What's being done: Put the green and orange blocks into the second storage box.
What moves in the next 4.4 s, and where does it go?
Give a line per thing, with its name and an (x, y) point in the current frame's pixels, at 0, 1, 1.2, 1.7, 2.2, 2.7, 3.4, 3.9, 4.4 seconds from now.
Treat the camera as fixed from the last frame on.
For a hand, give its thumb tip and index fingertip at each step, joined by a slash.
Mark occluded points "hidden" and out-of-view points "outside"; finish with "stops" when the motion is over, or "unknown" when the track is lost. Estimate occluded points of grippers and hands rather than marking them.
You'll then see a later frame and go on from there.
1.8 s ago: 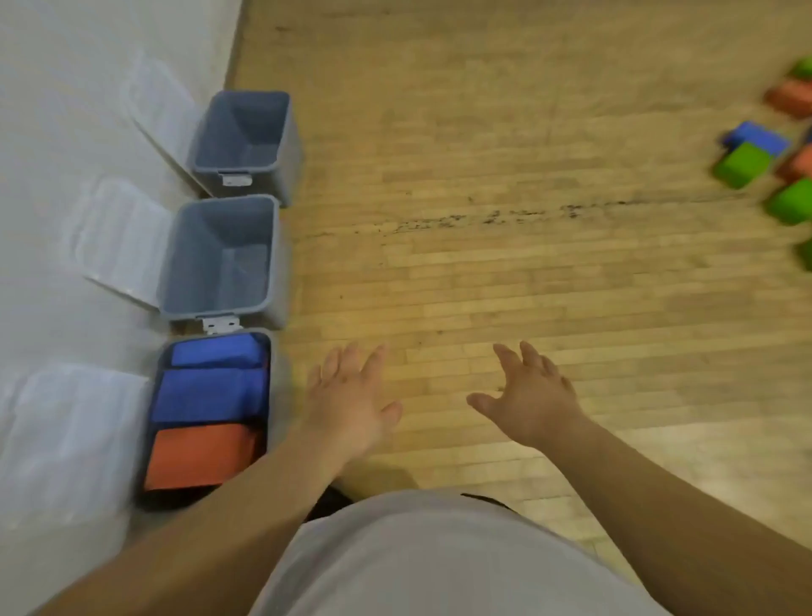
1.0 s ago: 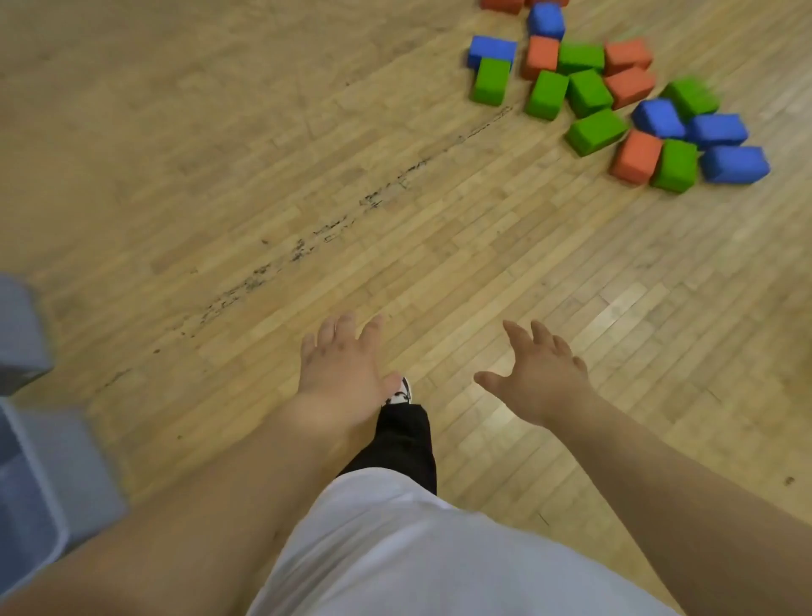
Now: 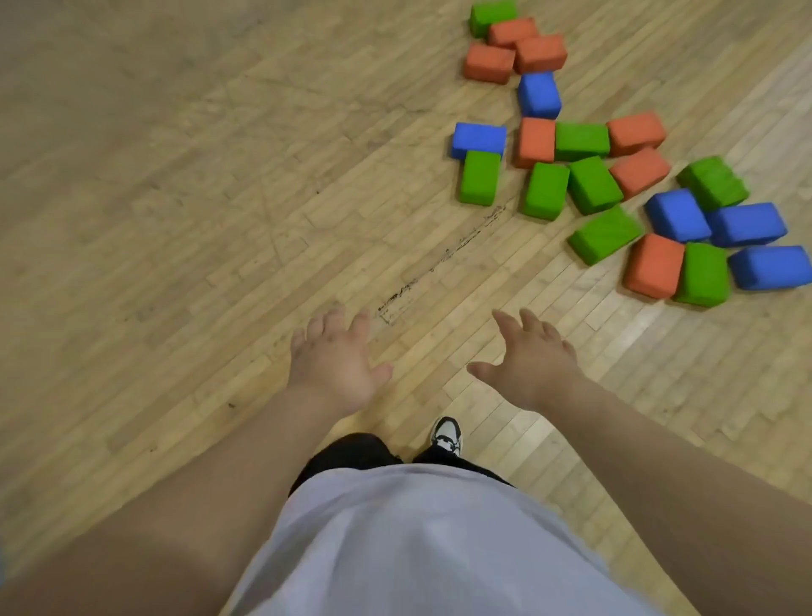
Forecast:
green foam block: (492, 17) (492, 17) (492, 17) (492, 17) (492, 17) (492, 17) (498, 21) (490, 0) outside
orange foam block: (513, 32) (513, 32) (513, 32) (513, 32) (513, 32) (513, 32) (511, 32) (505, 14) outside
left hand: (393, 359)/(364, 304) (423, 0)/outside outside outside outside outside (498, 17)/(496, 6) outside outside
right hand: (468, 360)/(499, 305) (478, 12)/outside outside outside outside outside (510, 25)/(534, 17) (509, 4)/(523, 4) outside

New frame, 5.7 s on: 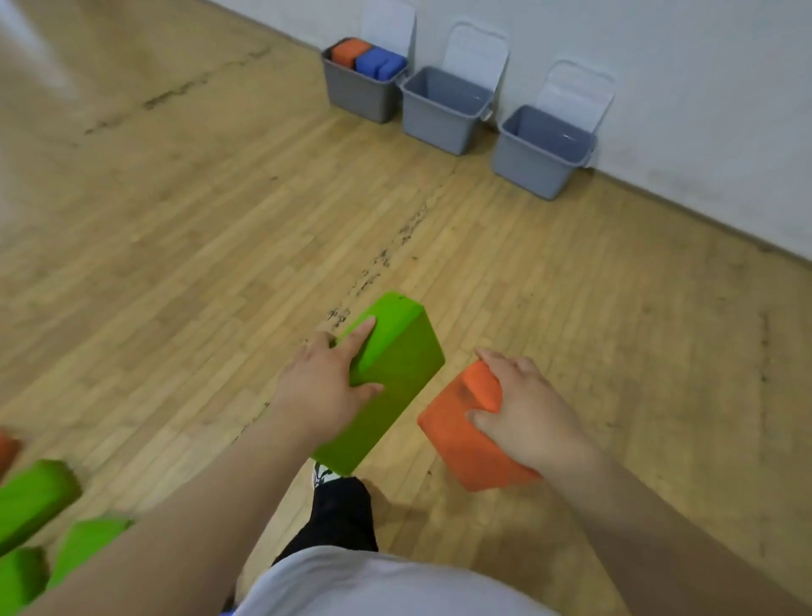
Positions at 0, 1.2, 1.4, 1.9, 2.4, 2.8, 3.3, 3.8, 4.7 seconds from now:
green foam block: (381, 375) (366, 29) (356, 9) outside outside outside (441, 2) (443, 83) (449, 123)
orange foam block: (472, 432) (416, 53) (399, 35) outside outside outside (468, 12) (468, 81) (468, 104)
left hand: (384, 376)/(366, 307) (364, 32)/(351, 0) (356, 14)/outside outside outside outside (439, 8)/outside (443, 86)/(438, 81) (439, 129)/(443, 125)
right hand: (467, 411)/(480, 344) (413, 37)/(423, 11) (397, 20)/outside outside outside outside (470, 23)/(482, 23) (467, 91)/(479, 92) (457, 121)/(472, 118)

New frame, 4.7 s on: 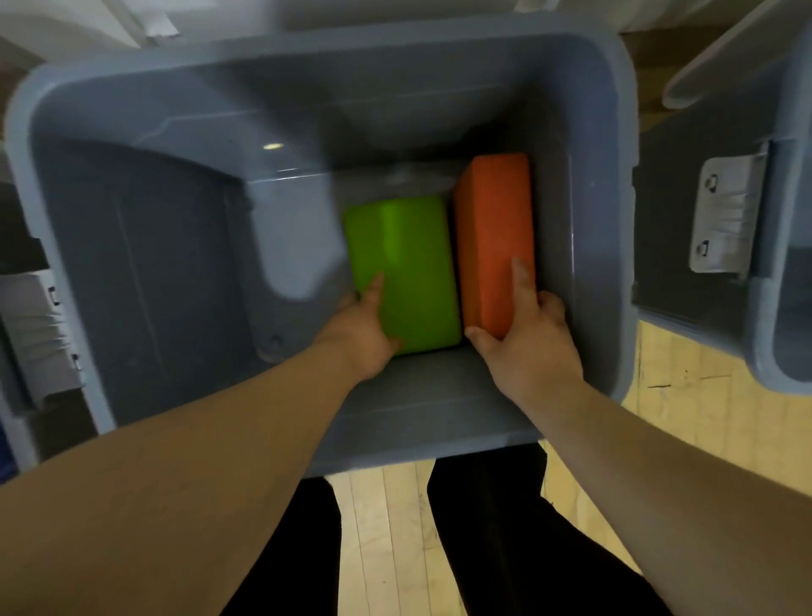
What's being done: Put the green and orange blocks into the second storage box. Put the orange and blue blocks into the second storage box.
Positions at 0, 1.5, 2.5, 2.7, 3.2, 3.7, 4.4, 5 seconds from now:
green foam block: (403, 273) (403, 298) stops

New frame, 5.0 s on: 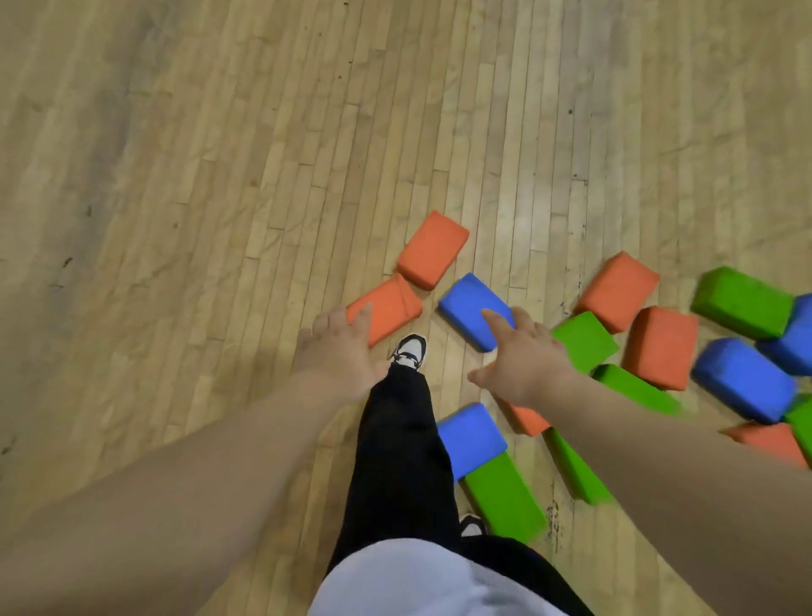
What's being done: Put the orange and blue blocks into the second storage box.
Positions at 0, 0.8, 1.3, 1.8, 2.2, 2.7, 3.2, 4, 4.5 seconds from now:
creased orange foam block: (384, 307) (400, 315) (407, 322) (535, 552) outside hidden hidden hidden hidden
blue foam block: (476, 310) (468, 319) (448, 365) outside outside outside hidden hidden hidden
left hand: (391, 357)/(363, 299) (402, 311)/(398, 279) (417, 323)/(431, 293) (539, 586)/(593, 564) outside unknown
right hand: (469, 371)/(488, 306) (454, 309)/(468, 269) (449, 337)/(477, 321) outside outside unknown

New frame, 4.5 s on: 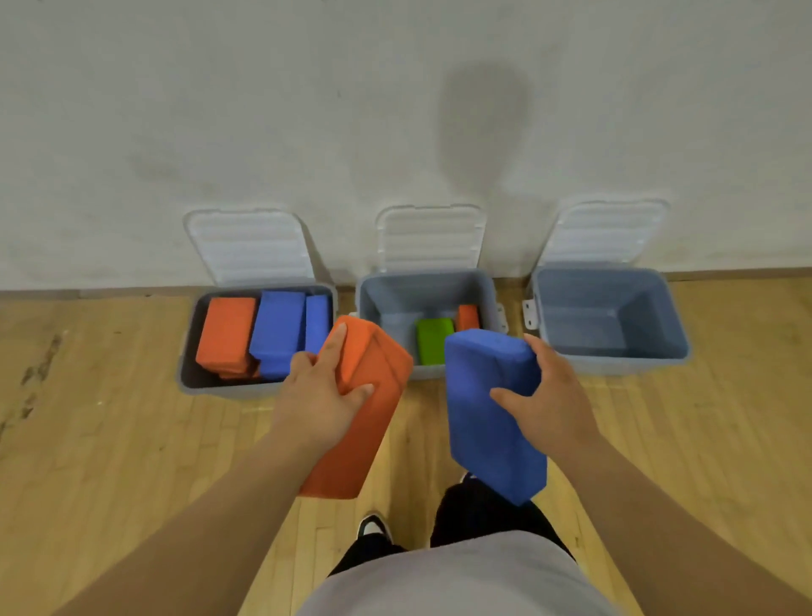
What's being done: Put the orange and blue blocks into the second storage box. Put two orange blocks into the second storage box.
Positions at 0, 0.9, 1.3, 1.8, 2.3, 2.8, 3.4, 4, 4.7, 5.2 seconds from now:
creased orange foam block: (362, 406) (364, 303) (396, 314) (435, 321) (437, 326) (437, 326) (437, 326) hidden hidden hidden
blue foam block: (492, 409) (408, 327) (403, 327) (397, 327) (397, 327) (397, 327) (397, 327) hidden hidden hidden
left hand: (371, 378)/(334, 316) (362, 288)/(340, 269) (390, 290)/(375, 279) (429, 314)/(410, 304) (420, 309)/(411, 287) (385, 272)/(394, 239) (430, 407)/(482, 381) outside outside unknown
right hand: (494, 390)/(525, 335) (407, 289)/(421, 273) (408, 321)/(418, 304) (446, 324)/(458, 306) (441, 317)/(456, 300) (437, 311)/(481, 308) (420, 518)/(485, 571) outside outside unknown

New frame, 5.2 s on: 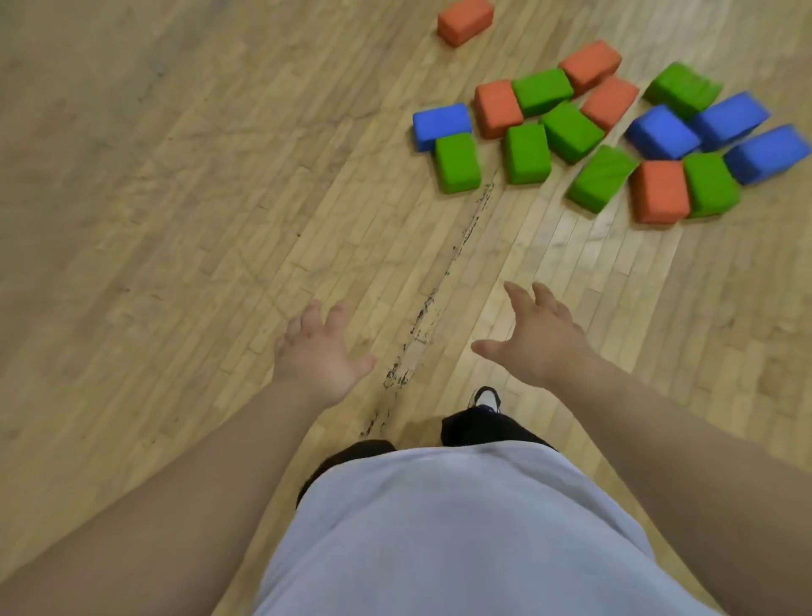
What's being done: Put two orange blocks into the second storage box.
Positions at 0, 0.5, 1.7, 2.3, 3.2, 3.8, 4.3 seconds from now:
orange foam block: (466, 20) (466, 20) (466, 20) (466, 20) (480, 46) (479, 53) (532, 81)
orange foam block: (497, 108) (497, 108) (497, 108) (497, 108) (494, 107) (484, 107) (516, 125)
left hand: (377, 351)/(340, 296) (395, 163)/(363, 127) outside outside (487, 34)/(492, 30) (488, 41)/(494, 35) (533, 61)/(555, 66)
right hand: (473, 340)/(511, 280) (474, 144)/(505, 101) outside outside (496, 80)/(504, 72) (488, 81)/(503, 76) (529, 100)/(550, 120)

